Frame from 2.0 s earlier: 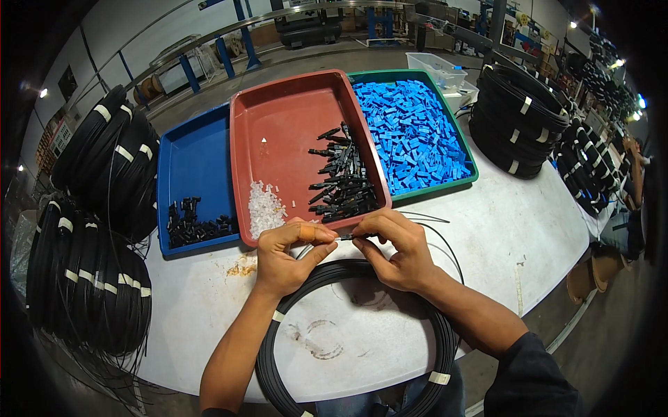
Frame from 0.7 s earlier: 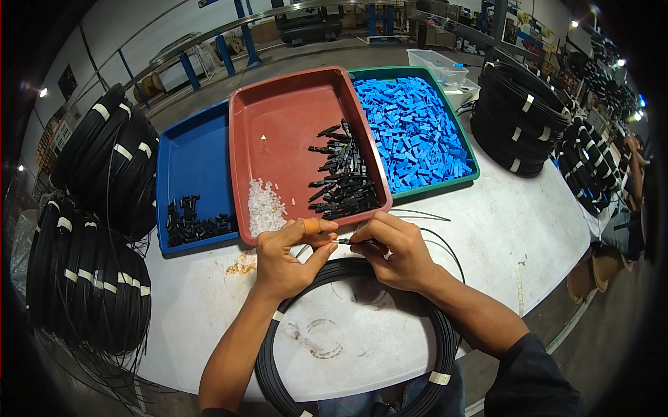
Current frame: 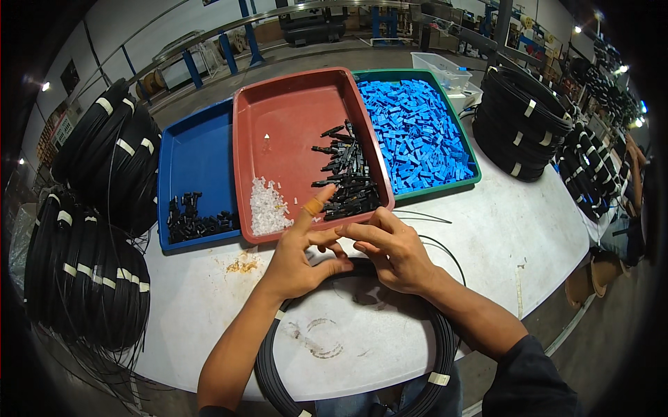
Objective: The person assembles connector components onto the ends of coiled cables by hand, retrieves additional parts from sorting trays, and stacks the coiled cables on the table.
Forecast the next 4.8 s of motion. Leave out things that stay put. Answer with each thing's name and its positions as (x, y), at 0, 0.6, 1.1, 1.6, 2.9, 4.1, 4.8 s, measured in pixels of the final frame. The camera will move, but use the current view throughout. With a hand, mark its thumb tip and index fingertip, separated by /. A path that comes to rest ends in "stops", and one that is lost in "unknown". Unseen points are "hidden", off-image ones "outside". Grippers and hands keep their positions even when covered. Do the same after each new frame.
coiled black cable with tape bands: (357, 342) (357, 340) (359, 339) (364, 343) (376, 322) (377, 323) (384, 321)
left hand: (346, 262)/(329, 193) (351, 267)/(338, 207) (344, 252)/(342, 236) (319, 241)/(314, 213) (429, 173)/(432, 165) (432, 161)/(441, 165) (427, 164)/(437, 163)
right hand: (362, 248)/(340, 228) (359, 250)/(341, 234) (359, 250)/(355, 217) (344, 256)/(348, 242) (344, 291)/(346, 275) stops

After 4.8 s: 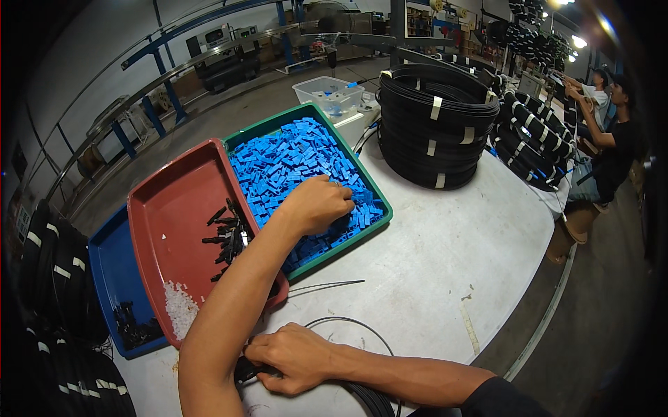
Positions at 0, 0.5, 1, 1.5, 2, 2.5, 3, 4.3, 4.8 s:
coiled black cable with tape bands: (313, 399) (302, 416) outside outside stops
blue connector housing: hidden hidden (224, 330) (224, 335) (230, 342) (227, 338) (219, 335) (224, 339) (225, 337)
left hand: (330, 213)/(342, 209) (271, 282)/(269, 268) (232, 339)/(226, 322) (232, 339)/(225, 328) (237, 345)/(230, 335) (235, 343)/(221, 329) (225, 340)/(216, 327) (229, 344)/(221, 336) (230, 342)/(223, 334)
right hand: (264, 376)/(263, 363) (259, 362)/(261, 349) (261, 345)/(263, 333) (264, 347)/(248, 339) (270, 357)/(255, 347) (267, 355)/(249, 345) (261, 335)/(255, 323) (261, 334)/(256, 326) (261, 337)/(257, 329)

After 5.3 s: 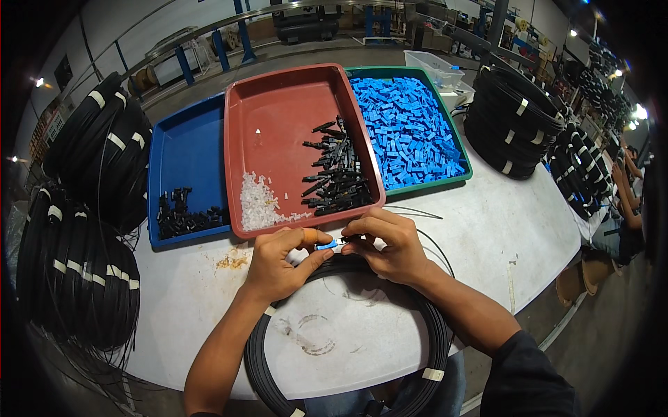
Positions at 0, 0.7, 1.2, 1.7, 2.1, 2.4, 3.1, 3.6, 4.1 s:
left hand: (330, 255)/(326, 241) (323, 248)/(316, 226) (327, 257)/(319, 234) (330, 257)/(322, 235) (332, 257)/(329, 243) (333, 262)/(333, 251) (333, 261)/(333, 257) stops
right hand: (344, 249)/(349, 235) (355, 242)/(352, 231) (357, 246)/(350, 243) (355, 247)/(351, 243) (356, 246)/(350, 238) (355, 252)/(346, 243) (346, 258)/(340, 243) stops

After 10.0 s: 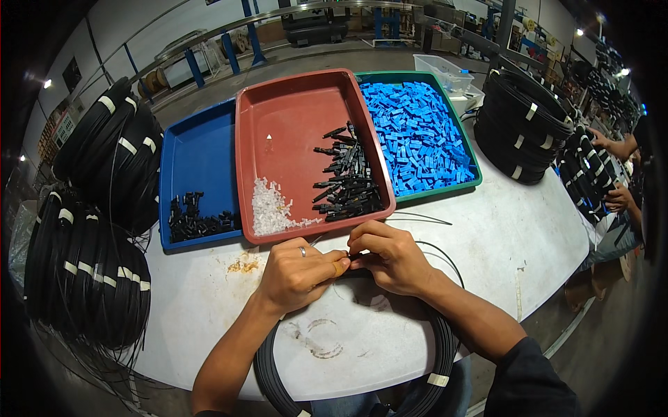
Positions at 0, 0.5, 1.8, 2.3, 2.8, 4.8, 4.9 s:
left hand: (343, 266)/(341, 267) (342, 265)/(340, 267) (342, 267)/(336, 267) (339, 267)/(338, 260) (344, 268)/(339, 254) (296, 407)/(310, 406) (298, 399)/(307, 401)
right hand: (356, 263)/(356, 252) (356, 261)/(354, 250) (356, 259)/(357, 250) (357, 258)/(356, 247) (361, 256)/(359, 251) (354, 280)/(342, 244) (353, 280)/(345, 244)

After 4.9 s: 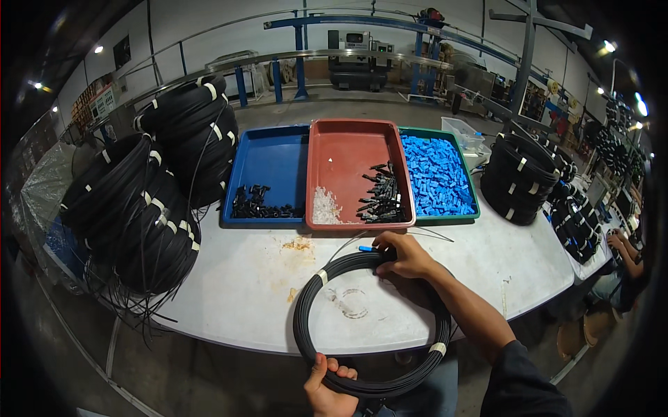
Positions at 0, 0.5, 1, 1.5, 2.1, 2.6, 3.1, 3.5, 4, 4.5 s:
coiled black cable with tape bands: (372, 323) (354, 315) (384, 355) (389, 344) (389, 332) (382, 331) (378, 325) (372, 317) stops
blue connector housing: (365, 248) (434, 217) (473, 323) hidden hidden hidden hidden hidden hidden hidden
left hand: (320, 359)/(327, 362) (323, 396)/(311, 389) (377, 410)/(393, 403) (388, 403)/(409, 389) (405, 391)/(429, 377) (391, 401)/(413, 391) (298, 280)/(307, 270) (255, 213)/(263, 211) (265, 210)/(269, 204) (283, 209)/(285, 204)
right hand: (377, 273)/(375, 245) (404, 249)/(423, 173) (447, 297)/(450, 287) (471, 259)/(461, 239) (369, 198)/(372, 196) (358, 217)/(360, 220) (349, 244)/(351, 244) stops

